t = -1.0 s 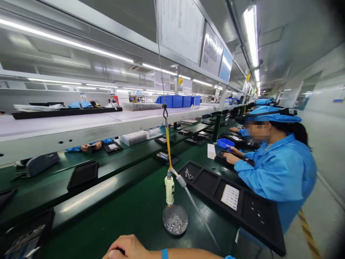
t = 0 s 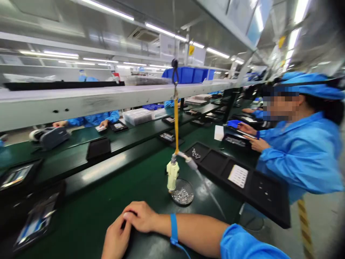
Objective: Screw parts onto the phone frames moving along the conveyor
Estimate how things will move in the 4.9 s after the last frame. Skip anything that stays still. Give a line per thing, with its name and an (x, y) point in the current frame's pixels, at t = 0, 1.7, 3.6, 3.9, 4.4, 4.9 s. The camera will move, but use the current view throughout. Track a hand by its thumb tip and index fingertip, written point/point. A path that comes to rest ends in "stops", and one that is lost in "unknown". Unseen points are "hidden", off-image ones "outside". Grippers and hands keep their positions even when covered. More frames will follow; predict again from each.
left hand: (133, 213)/(136, 216) (141, 221)/(142, 218) (131, 218)/(128, 222) (119, 212)/(116, 215) (164, 160)/(161, 156) (154, 160)/(153, 160)
right hand: (126, 214)/(124, 215) (134, 221)/(135, 218) (122, 218)/(121, 217) (129, 211)/(126, 214) (116, 233)/(116, 231) (115, 237)/(118, 232)

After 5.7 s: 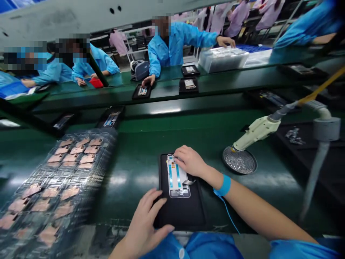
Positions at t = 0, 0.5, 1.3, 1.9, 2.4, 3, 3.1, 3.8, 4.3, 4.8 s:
black tray with phone frame: (181, 189) (178, 194) (180, 196) (182, 198) (182, 193) stops
copper-colored cover plate: hidden hidden hidden outside (99, 185) (178, 164) (176, 168) (174, 171) stops
left hand: (172, 226)/(169, 202) (182, 231)/(183, 210) (11, 222)/outside outside (109, 185)/(107, 177) (171, 186)/(174, 177) (170, 189)/(174, 181) (170, 190)/(173, 176) (172, 191)/(174, 171) (170, 186)/(174, 173)
right hand: (175, 157)/(175, 158) (174, 164)/(175, 166) (172, 170)/(173, 169) (171, 167)/(171, 167) (170, 173)/(159, 172) (182, 163)/(178, 163) (180, 166)/(176, 166) (177, 170)/(173, 169) (179, 185)/(173, 172) (180, 186)/(173, 172)

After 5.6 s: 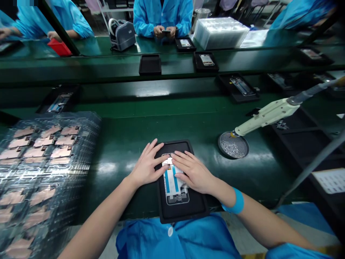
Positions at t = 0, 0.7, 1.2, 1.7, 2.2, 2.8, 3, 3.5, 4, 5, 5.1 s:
pale green electric screwdriver: (269, 114) (269, 114) (257, 115) (255, 118) (255, 118) (283, 119) (251, 124) (216, 129) (214, 130) (287, 124) (293, 127)
black tray with phone frame: (180, 181) (180, 181) (180, 181) (180, 181) (180, 181) (180, 181) (180, 181) (180, 181) (180, 181) (182, 133) (171, 117)
copper-colored cover plate: (168, 160) (170, 160) (196, 146) stops
left hand: (167, 166)/(170, 157) (166, 166)/(168, 156) (189, 152)/(190, 143) (189, 152)/(191, 143) (189, 152)/(191, 143) (190, 154)/(193, 147) (190, 157)/(195, 149) (191, 158)/(195, 152) (191, 158)/(195, 152) (182, 157)/(183, 142) (171, 135)/(171, 126)
right hand: (176, 173)/(169, 161) (186, 168)/(179, 156) (237, 113)/(242, 107) (238, 113)/(243, 109) (236, 114)/(242, 110) (254, 112)/(261, 108) (228, 121)/(233, 114) (198, 130)/(202, 123) (196, 131)/(200, 124) (261, 117)/(268, 113) (264, 119)/(271, 115)

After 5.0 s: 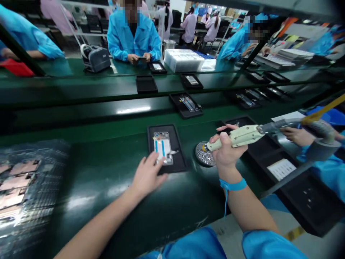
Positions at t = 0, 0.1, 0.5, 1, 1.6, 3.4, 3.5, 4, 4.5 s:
pale green electric screwdriver: (238, 137) (242, 139) (238, 142) (235, 143) (226, 130) stops
black tray with phone frame: (165, 148) (153, 132) (115, 113) stops
black tray with phone frame: (187, 104) (187, 104) (187, 104) (188, 102) (173, 195) (173, 200) (173, 197) stops
copper-colored cover plate: hidden hidden hidden hidden hidden outside (94, 205) (167, 160) (165, 174)
left hand: (166, 175)/(166, 159) (153, 153)/(152, 144) (159, 129)/(159, 124) (179, 118)/(178, 116) (160, 236)/(163, 221) outside (75, 214)/(77, 205) (163, 187)/(163, 176) (162, 201)/(167, 190)
right hand: (221, 133)/(225, 128) (224, 134)/(228, 130) (219, 138)/(223, 133) (218, 141)/(222, 136) (215, 159)/(226, 150) (165, 185)/(158, 184) (159, 201)/(148, 201) (172, 163)/(166, 162) (171, 174)/(166, 176)

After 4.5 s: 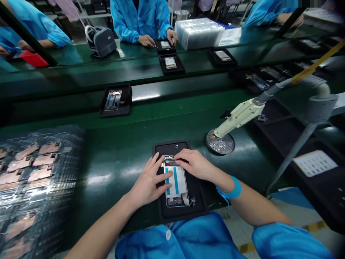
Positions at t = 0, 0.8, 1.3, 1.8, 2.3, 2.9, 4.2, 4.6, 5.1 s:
pale green electric screwdriver: (240, 116) (240, 116) (240, 116) (240, 116) (240, 116) (236, 115) (223, 129) (197, 137) (194, 138)
copper-colored cover plate: (171, 160) (173, 161) (172, 163) (172, 162) (186, 155) stops
left hand: (168, 184)/(174, 175) (169, 183)/(171, 160) (170, 175)/(170, 158) (171, 173)/(172, 158) (172, 167)/(172, 156) (180, 160)/(181, 150) (182, 164)/(187, 156) stops
right hand: (177, 160)/(172, 162) (179, 166)/(172, 160) (179, 178)/(172, 164) (180, 177)/(172, 165) (233, 131)/(264, 117) (219, 115)/(224, 108) (203, 129)/(207, 120) (181, 139)/(183, 131) (179, 141)/(182, 132)

